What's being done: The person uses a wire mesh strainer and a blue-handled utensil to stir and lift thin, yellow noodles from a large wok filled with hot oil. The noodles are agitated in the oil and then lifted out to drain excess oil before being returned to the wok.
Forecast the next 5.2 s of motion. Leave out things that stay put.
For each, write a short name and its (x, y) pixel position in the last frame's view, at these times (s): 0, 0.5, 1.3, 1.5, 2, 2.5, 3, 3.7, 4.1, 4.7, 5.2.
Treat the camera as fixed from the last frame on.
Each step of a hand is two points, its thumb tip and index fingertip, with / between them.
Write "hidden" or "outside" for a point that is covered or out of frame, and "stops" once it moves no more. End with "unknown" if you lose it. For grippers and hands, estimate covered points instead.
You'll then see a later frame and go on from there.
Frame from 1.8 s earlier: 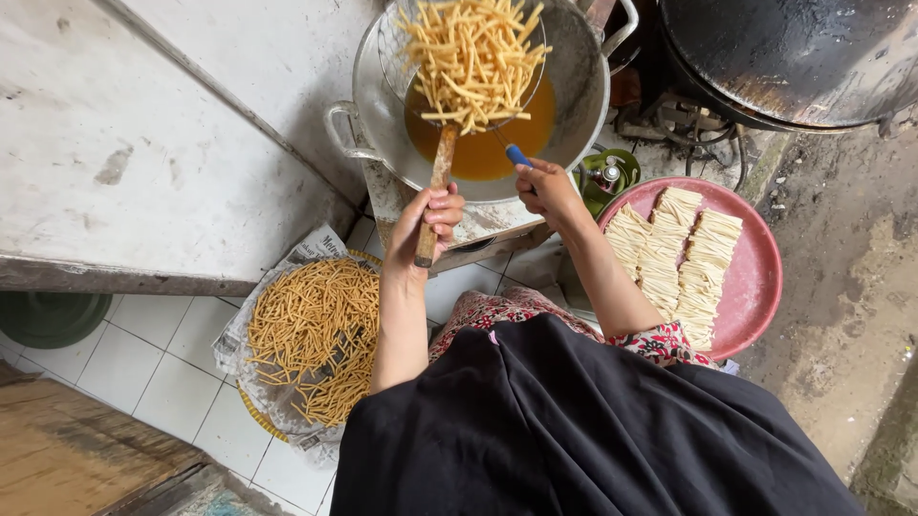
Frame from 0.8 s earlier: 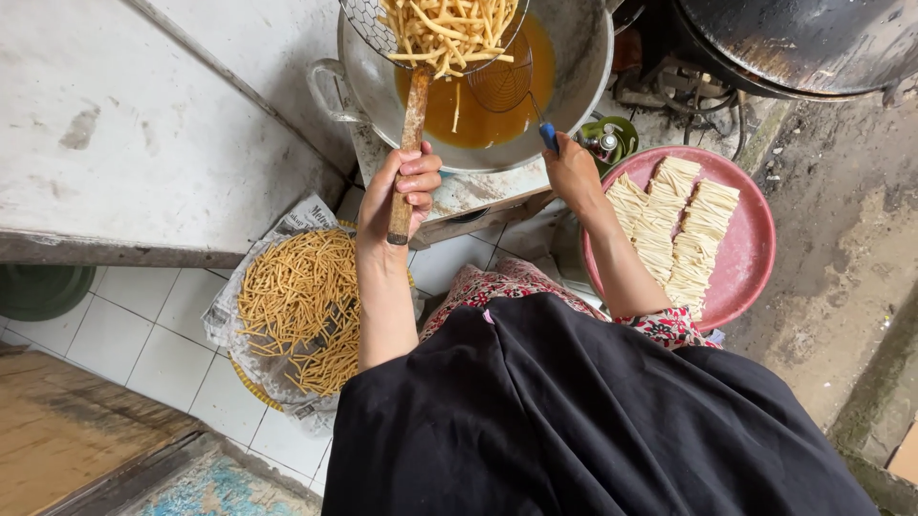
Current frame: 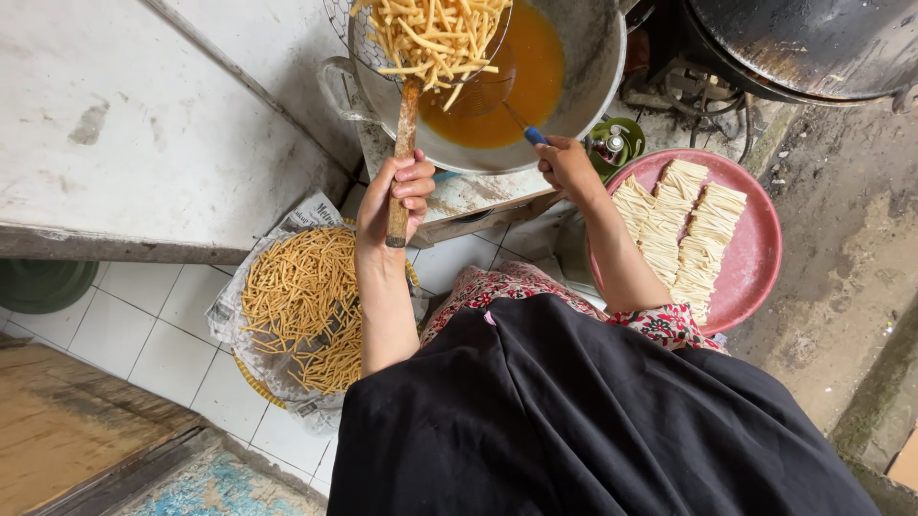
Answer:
wire mesh strainer with wooden handle: (412, 86) (420, 101) (427, 94) (423, 80) (418, 89) (421, 90) (419, 89) (416, 88) (408, 51) (432, 98) (423, 70)
blue-handled wire skimmer: (511, 112) (606, 2) (595, 37) (605, 17) outside (623, 59) (634, 50) (632, 57) (556, 85) (594, 81) (600, 81)
bunch of fried yellow noodles: (436, 33) (438, 32) (447, 21) (445, 9) (437, 18) (438, 19) (436, 19) (433, 16) outside (454, 37) (450, 18)
left hand: (411, 161)/(420, 152) (418, 163)/(423, 162) (421, 154)/(428, 152) (416, 148)/(423, 146) (410, 154)/(419, 151) (412, 154)/(421, 152) (415, 153)/(425, 144) (410, 150)/(420, 143) (401, 130)/(413, 121) (421, 148)/(433, 141) (411, 136)/(424, 129)
right hand: (539, 146)/(540, 141) (604, 67)/(619, 38) (593, 105)/(606, 77) (597, 89)/(618, 61) (666, 44)/(669, 30) (617, 107)/(617, 117) (626, 99)/(628, 102) (620, 117)/(626, 118) (564, 129)/(553, 135) (591, 125)/(583, 129) (592, 132)/(600, 137)

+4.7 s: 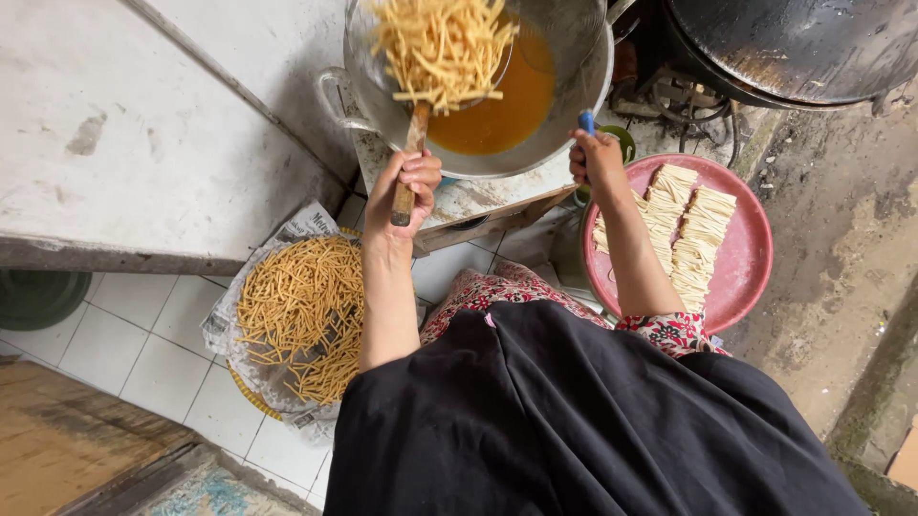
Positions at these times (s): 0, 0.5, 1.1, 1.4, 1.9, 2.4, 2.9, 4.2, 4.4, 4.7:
wire mesh strainer with wooden handle: (423, 106) (414, 79) (409, 101) (417, 93) (438, 78) (453, 72) (474, 65) (476, 109) (471, 126) (473, 141)
blue-handled wire skimmer: (581, 89) (587, 88) (591, 98) (591, 102) (593, 98) (572, 102) (562, 107) (531, 120) (523, 125) (521, 127)
bunch of fried yellow noodles: (443, 47) (439, 29) (427, 41) (439, 36) (457, 21) (472, 6) outside (500, 88) (494, 102) (495, 116)
left hand: (414, 155)/(425, 148) (403, 143)/(416, 136) (404, 162)/(413, 154) (410, 157)/(420, 149) (432, 147)/(442, 138) (451, 150)/(461, 137) (468, 152)/(480, 137) (459, 162)/(472, 155) (460, 167)/(467, 167) (459, 177)/(459, 182)
right hand: (579, 131)/(571, 135) (580, 138)/(588, 142) (584, 150)/(584, 155) (590, 155)/(586, 156) (588, 149)/(583, 154) (586, 145)/(574, 155) (573, 154)/(570, 162) (543, 160)/(538, 162) (537, 159)/(529, 161) (533, 157)/(528, 161)

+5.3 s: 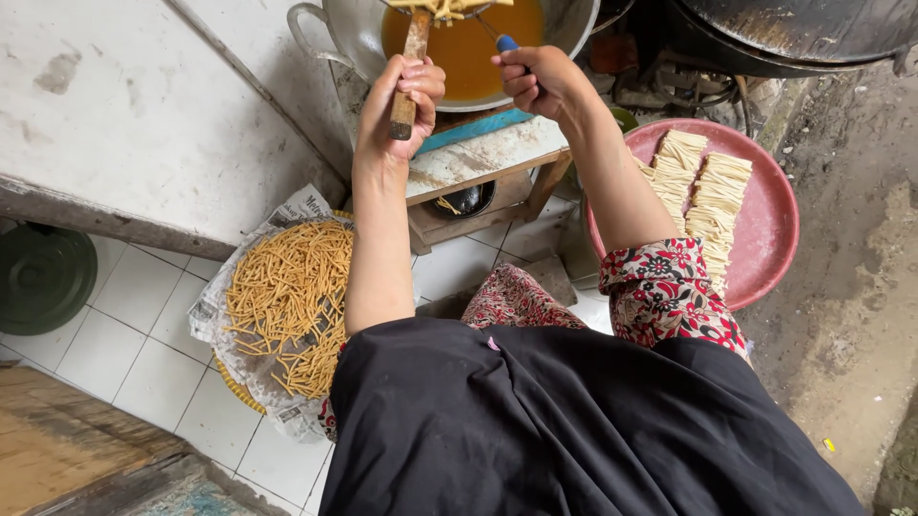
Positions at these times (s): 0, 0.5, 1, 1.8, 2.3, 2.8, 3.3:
wire mesh strainer with wooden handle: (422, 17) (409, 23) (416, 35) (383, 47) (385, 60) (403, 60) (394, 29)
blue-handled wire skimmer: (488, 27) (502, 20) (515, 36) (533, 56) (560, 2) outside (565, 0)
bunch of fried yellow noodles: (448, 7) hidden hidden (405, 30) (404, 26) (423, 21) (417, 9)
left hand: (417, 61)/(422, 62) (409, 38)/(415, 40) (407, 57)/(404, 71) (381, 78)/(375, 90) (383, 83)/(378, 94) (400, 83)/(393, 93) (386, 60)/(390, 54)
right hand: (502, 57)/(498, 59) (498, 38)/(502, 40) (529, 78)/(534, 82) (545, 88)/(550, 86) (553, 28)/(558, 34) (519, 39)/(525, 34) (555, 20)/(571, 12)

